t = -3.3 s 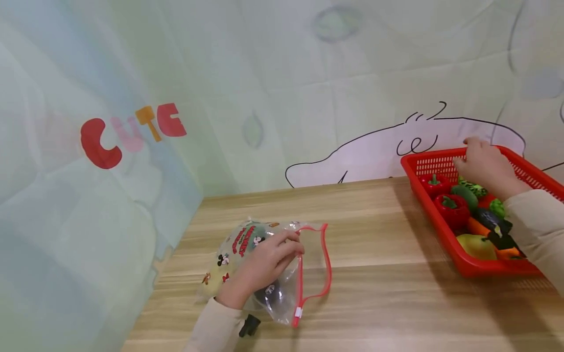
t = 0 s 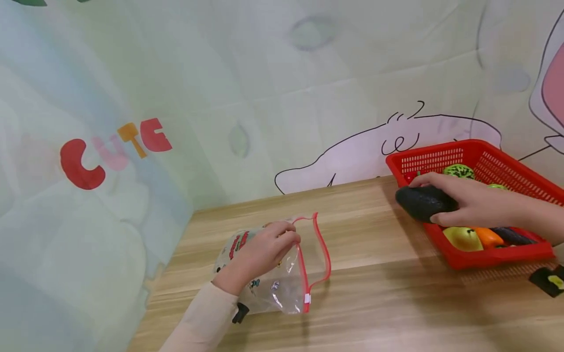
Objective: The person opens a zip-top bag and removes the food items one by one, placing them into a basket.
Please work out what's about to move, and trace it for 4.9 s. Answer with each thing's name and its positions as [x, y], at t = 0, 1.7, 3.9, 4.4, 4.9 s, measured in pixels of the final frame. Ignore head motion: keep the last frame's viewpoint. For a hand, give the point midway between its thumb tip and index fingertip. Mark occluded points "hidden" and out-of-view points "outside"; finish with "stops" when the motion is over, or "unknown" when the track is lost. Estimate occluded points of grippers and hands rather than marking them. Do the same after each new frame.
clear zip-top bag with red zipper and cartoon prints: [271, 267] [277, 267] [293, 273] [288, 272] [285, 265]
dark avocado: [426, 202] hidden [467, 183] stops
smooth green fruit: [245, 247] [245, 247] hidden hidden [330, 251]
left hand: [287, 241] [295, 245] [319, 257] [312, 252] [306, 247]

